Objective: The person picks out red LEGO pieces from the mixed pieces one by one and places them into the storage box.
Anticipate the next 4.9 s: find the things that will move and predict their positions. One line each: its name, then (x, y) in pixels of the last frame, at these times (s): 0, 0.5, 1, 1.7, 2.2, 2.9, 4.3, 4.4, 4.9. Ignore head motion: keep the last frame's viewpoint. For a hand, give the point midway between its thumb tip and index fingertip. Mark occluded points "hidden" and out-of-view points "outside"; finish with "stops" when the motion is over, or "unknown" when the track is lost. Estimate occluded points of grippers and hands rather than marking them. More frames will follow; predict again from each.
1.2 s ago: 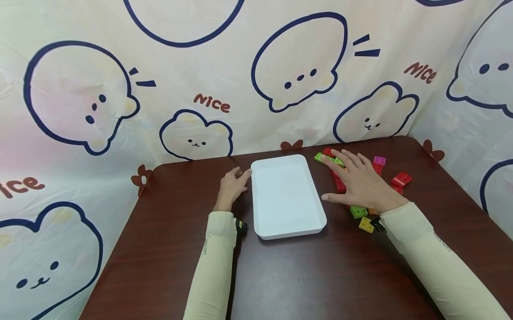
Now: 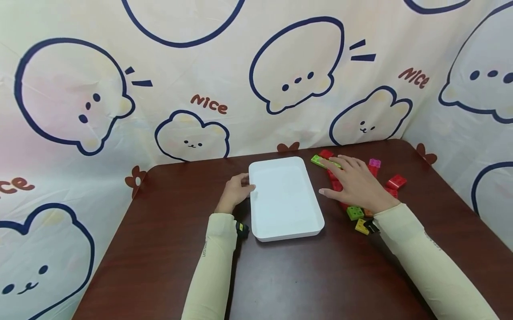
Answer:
small red LEGO brick: (326, 154) (326, 154) (326, 154) (326, 154) (326, 154) (323, 153) (298, 140) (294, 141) (280, 146)
right hand: (317, 177) (316, 166) (317, 149) (315, 149) (316, 154) (318, 155) (291, 143) (289, 144) (274, 147)

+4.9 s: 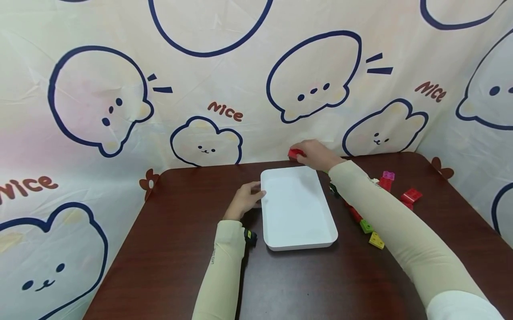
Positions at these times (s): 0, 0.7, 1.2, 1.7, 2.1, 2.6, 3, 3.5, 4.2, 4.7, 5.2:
small red LEGO brick: (295, 154) (275, 170) (272, 179) (272, 183) stops
right hand: (287, 155) (268, 173) (265, 181) (266, 186) (265, 187) (264, 186) (264, 183) (266, 173) (288, 165) (307, 161) (321, 163)

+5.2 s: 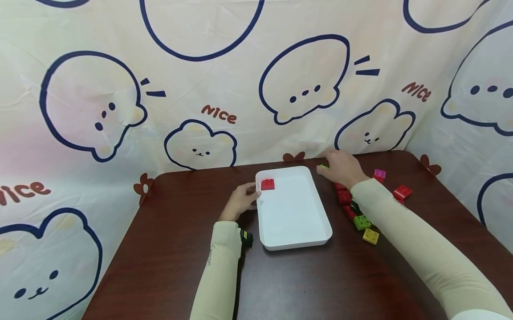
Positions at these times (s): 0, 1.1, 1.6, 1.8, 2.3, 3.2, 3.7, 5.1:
small red LEGO brick: (340, 186) (337, 181) (336, 179) (335, 179) (335, 178) (327, 170) (316, 167) (285, 174)
right hand: (315, 163) (330, 180) (330, 181) (329, 183) (328, 181) (318, 172) (308, 169) (277, 177)

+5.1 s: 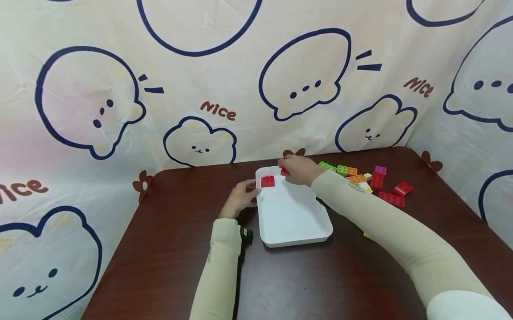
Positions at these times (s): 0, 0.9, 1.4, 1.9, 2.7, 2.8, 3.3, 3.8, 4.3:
right hand: (278, 175) (275, 179) (275, 181) (275, 182) (275, 176) (276, 175) (287, 168) (304, 164) (314, 161)

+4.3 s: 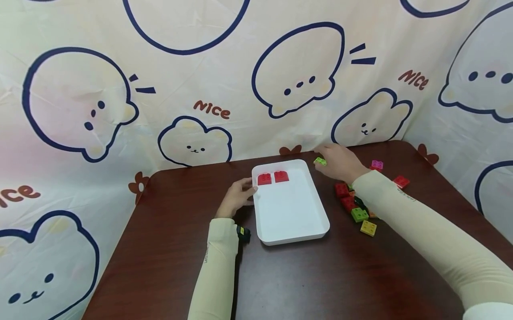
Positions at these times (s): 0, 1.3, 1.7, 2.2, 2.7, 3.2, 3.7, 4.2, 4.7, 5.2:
red LEGO brick: (373, 177) (373, 177) (373, 177) (373, 177) (372, 180) (372, 180) (373, 180) (372, 179) (372, 172) (367, 163)
right hand: (310, 158) (351, 157) (360, 162) (363, 169) (365, 171) (365, 170) (365, 170) (365, 171) (365, 173) (361, 167)

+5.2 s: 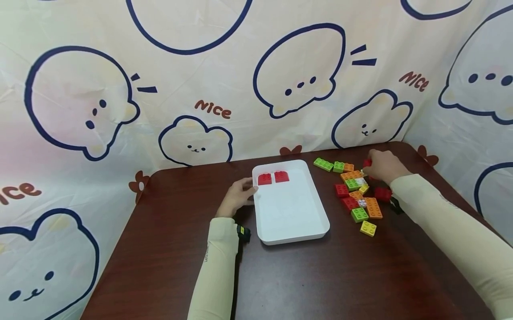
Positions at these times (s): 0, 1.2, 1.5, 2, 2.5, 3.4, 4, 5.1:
red LEGO brick: (368, 164) (330, 152) (321, 153) (300, 158) (280, 167) (264, 183) (264, 188) (265, 189)
right hand: (361, 167) (322, 156) (314, 156) (293, 162) (274, 171) (261, 186) (261, 190) (262, 193)

